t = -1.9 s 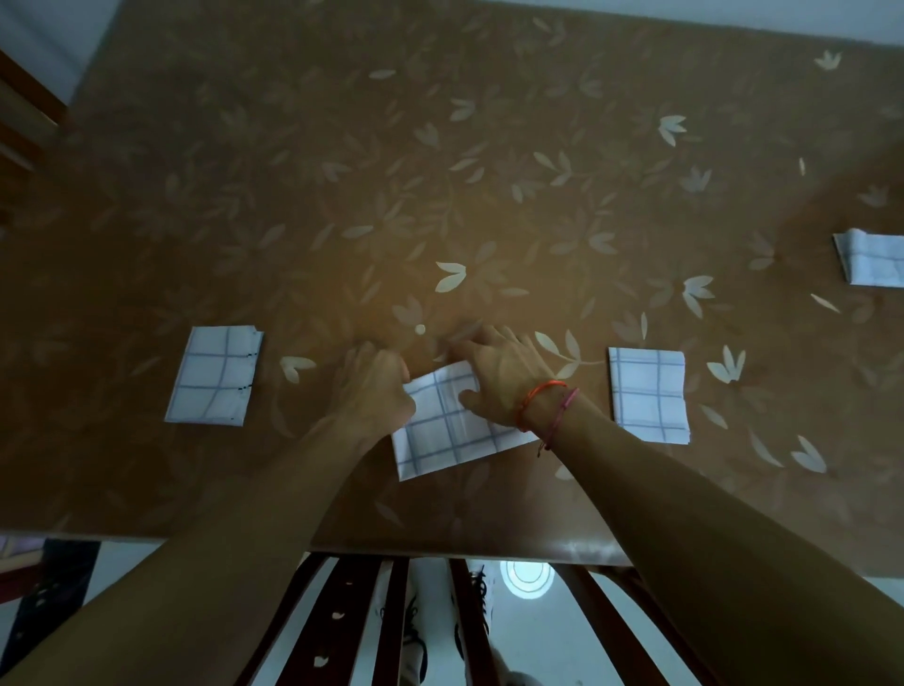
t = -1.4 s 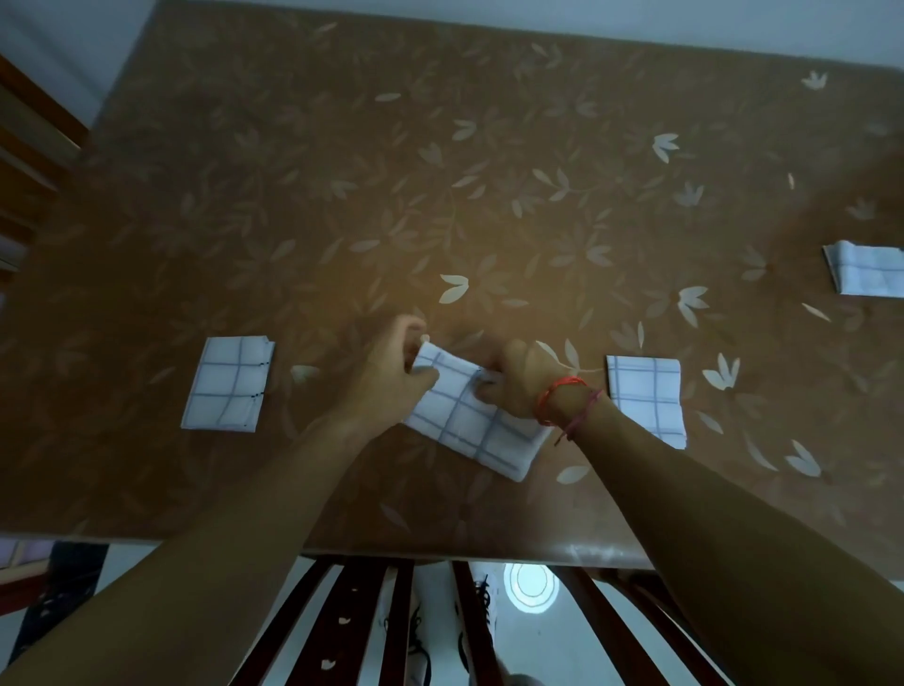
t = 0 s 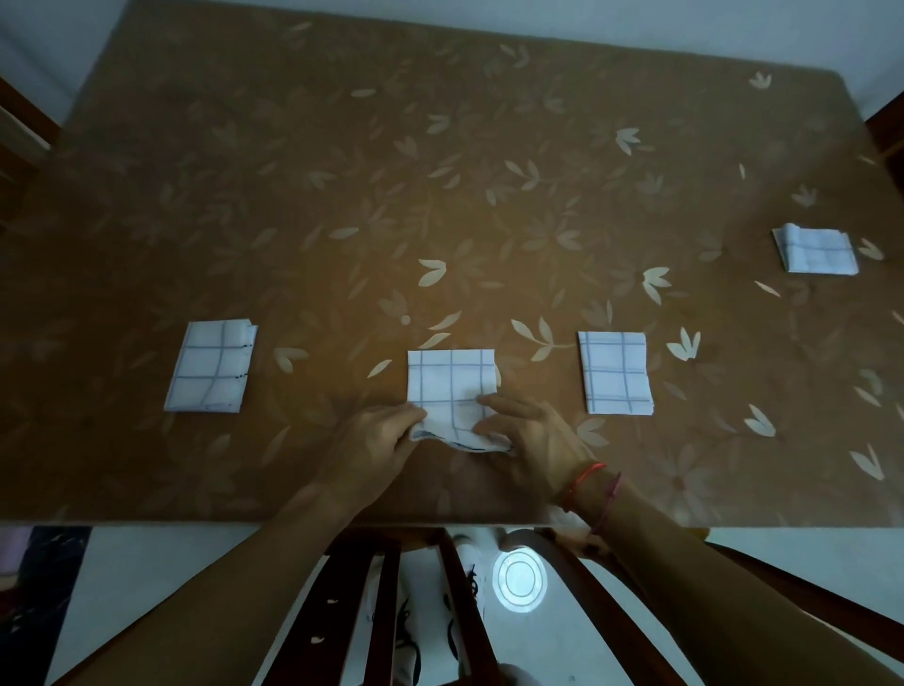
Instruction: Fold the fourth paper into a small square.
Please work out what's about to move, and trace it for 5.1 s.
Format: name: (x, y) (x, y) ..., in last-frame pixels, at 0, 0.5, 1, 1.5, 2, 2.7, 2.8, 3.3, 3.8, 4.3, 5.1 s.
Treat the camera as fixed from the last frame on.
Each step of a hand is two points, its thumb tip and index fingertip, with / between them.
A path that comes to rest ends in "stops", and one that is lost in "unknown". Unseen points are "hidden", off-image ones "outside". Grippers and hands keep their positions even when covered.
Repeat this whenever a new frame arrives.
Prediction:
white checkered folded paper: hidden (455, 389) (454, 385) (456, 384) (445, 381) (447, 385) (450, 385) (450, 385) (452, 386) (407, 358) outside

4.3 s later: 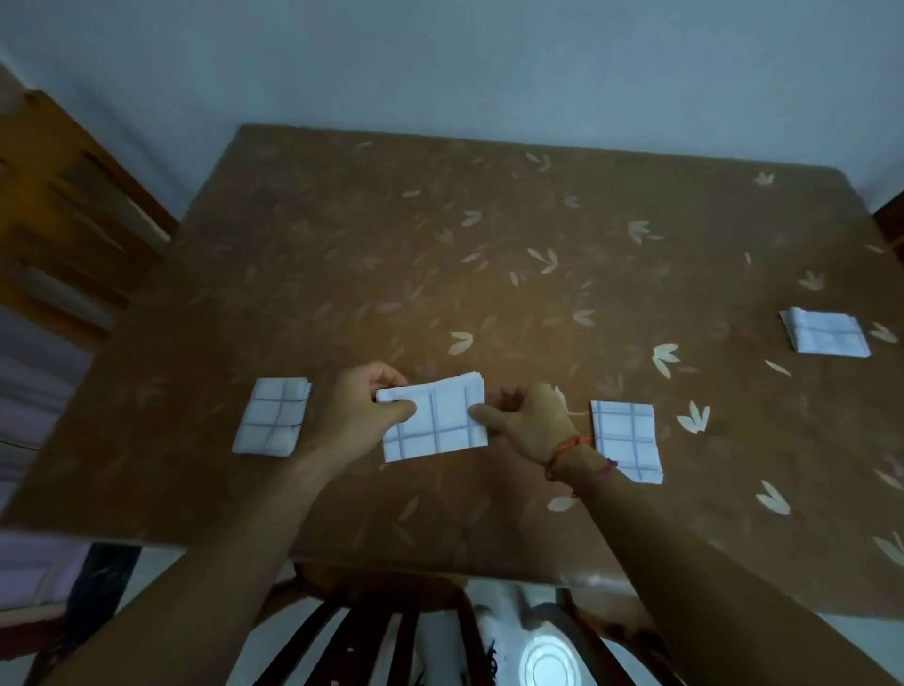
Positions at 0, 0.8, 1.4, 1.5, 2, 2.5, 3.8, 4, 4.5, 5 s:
white checkered folded paper: (434, 417) outside outside outside outside outside (225, 218) (253, 209) (282, 205) (284, 208)
left hand: (416, 401)/(408, 393) outside outside outside outside outside (191, 213)/(187, 209) (223, 204)/(219, 203) (252, 198)/(250, 199) (256, 200)/(256, 201)
right hand: (477, 407)/(486, 417) (18, 569)/(28, 552) outside outside outside outside (249, 214)/(262, 215) (277, 202)/(287, 202) (307, 196)/(314, 198) (309, 201)/(313, 204)

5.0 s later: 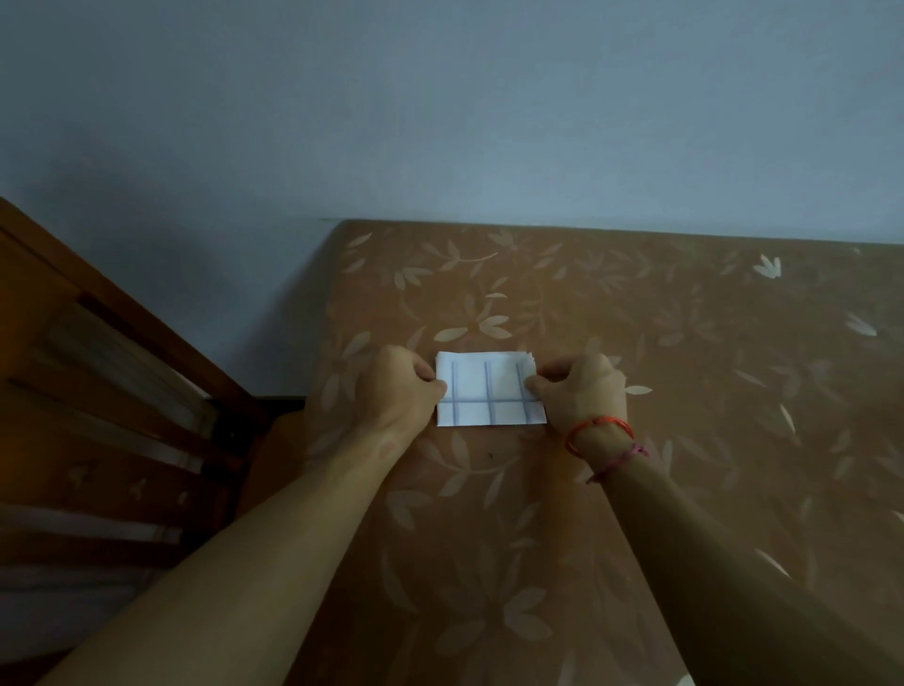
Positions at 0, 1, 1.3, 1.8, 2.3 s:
left hand: (438, 380)/(432, 379) (467, 400)/(467, 359) (468, 402)/(464, 351) (439, 369)/(437, 373) (446, 374)/(442, 374)
right hand: (534, 374)/(535, 375) (480, 398)/(487, 352) (516, 397)/(524, 346) (565, 391)/(565, 394) (549, 384)/(554, 391)

